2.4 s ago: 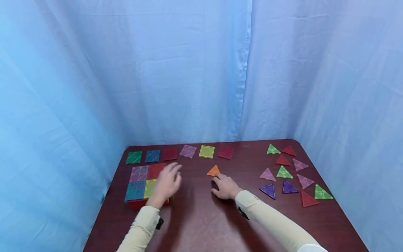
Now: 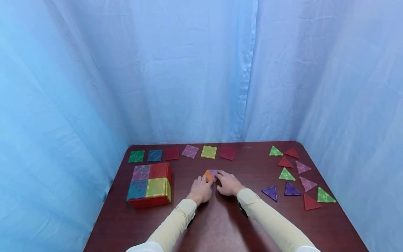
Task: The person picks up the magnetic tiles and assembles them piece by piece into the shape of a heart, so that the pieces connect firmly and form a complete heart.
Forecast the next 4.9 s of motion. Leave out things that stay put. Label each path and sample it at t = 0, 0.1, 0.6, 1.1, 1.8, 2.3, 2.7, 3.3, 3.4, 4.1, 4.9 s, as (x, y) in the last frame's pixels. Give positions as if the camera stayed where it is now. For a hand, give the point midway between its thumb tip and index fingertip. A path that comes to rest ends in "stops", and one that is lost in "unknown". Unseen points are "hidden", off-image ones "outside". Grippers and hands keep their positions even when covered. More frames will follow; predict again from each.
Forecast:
orange triangle tile: (208, 176) (208, 176) (208, 176) (208, 176) (208, 176) (208, 176) (208, 176) (207, 177) (208, 177) (205, 169) (205, 167)
pink triangle tile: (213, 173) (213, 173) (215, 173) (215, 173) (215, 173) (215, 173) (215, 173) (214, 174) (214, 174) (212, 166) (213, 165)
green triangle tile: (286, 175) (286, 175) (286, 175) (270, 173) (249, 171) (220, 178) (222, 176) (221, 177) (221, 177) (219, 168) (221, 166)
left hand: (215, 183) (216, 183) (217, 184) (217, 183) (217, 183) (217, 184) (215, 183) (210, 179) (210, 178) (207, 168) (206, 168)
right hand: (219, 179) (219, 178) (237, 173) (276, 175) (247, 174) (223, 177) (227, 175) (225, 176) (225, 176) (224, 165) (226, 165)

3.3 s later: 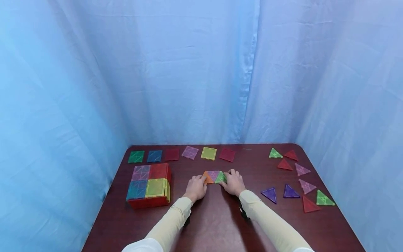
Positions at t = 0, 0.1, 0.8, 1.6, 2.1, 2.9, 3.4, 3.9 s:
orange triangle tile: (207, 178) (207, 178) (205, 170) (205, 168) stops
pink triangle tile: (213, 175) (214, 175) (212, 167) (213, 166) stops
green triangle tile: (220, 178) (221, 178) (219, 169) (220, 167) stops
dark purple triangle tile: (270, 194) (270, 194) (270, 194) (270, 194) (270, 194) (247, 187) (233, 184) (213, 181)
left hand: (210, 180) (210, 180) (207, 169) (205, 169) (206, 167) (206, 167) (208, 175) (215, 185)
right hand: (225, 177) (224, 177) (224, 166) (226, 166) (224, 166) (266, 193) (238, 183) (217, 182)

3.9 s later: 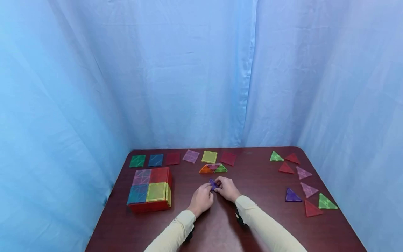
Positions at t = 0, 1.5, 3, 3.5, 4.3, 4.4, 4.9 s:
red triangle tile: (285, 168) (280, 167) (216, 181) stops
pink triangle tile: (303, 174) (303, 174) (303, 174) (303, 174) (301, 171) (301, 171) (264, 171)
right hand: (218, 185) (271, 175) (218, 193) (220, 192) (295, 175) (293, 175) (265, 178)

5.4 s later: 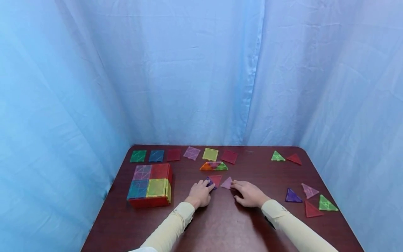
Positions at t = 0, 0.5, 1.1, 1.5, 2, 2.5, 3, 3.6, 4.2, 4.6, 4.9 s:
dark purple triangle tile: (210, 184) (210, 184) (210, 185) (209, 185) (207, 180) (206, 180) (208, 174) stops
red triangle tile: (216, 180) (216, 180) (216, 181) (216, 182) (214, 177) (214, 178) (215, 172) stops
pink triangle tile: (227, 183) (222, 185) (223, 185) (222, 184) (221, 179) (221, 179) (222, 174) stops
dark purple triangle tile: (292, 196) (292, 196) (292, 196) (292, 196) (292, 196) (292, 196) (292, 196) (292, 196) (277, 191) (268, 189) (261, 187)
left hand: (216, 188) (215, 189) (213, 185) (210, 184) (208, 178) (206, 177) (208, 175) (207, 174) (207, 175) stops
right hand: (236, 189) (226, 183) (226, 180) (226, 182) (226, 176) (228, 177) (229, 171) (228, 172) (263, 175) unknown

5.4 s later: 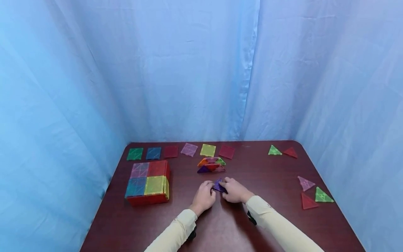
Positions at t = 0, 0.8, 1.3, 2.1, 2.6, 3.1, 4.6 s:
pink triangle tile: (305, 183) (305, 183) (300, 176) (252, 176) (226, 182) (219, 181) (218, 181)
right hand: (225, 187) (254, 174) (295, 183) (255, 181) (232, 188) (224, 190) (280, 189)

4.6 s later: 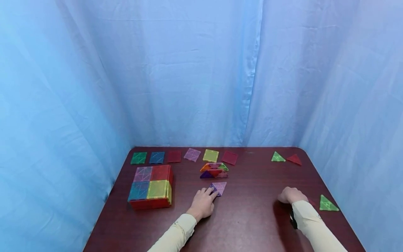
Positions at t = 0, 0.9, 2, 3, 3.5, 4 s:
red triangle tile: hidden (271, 183) (228, 188) (227, 191) (225, 186) (225, 186)
left hand: (218, 196) (218, 196) (218, 195) (216, 190) (212, 183) (208, 186)
right hand: (283, 195) (272, 185) (233, 184) (229, 188) (228, 182) (231, 185)

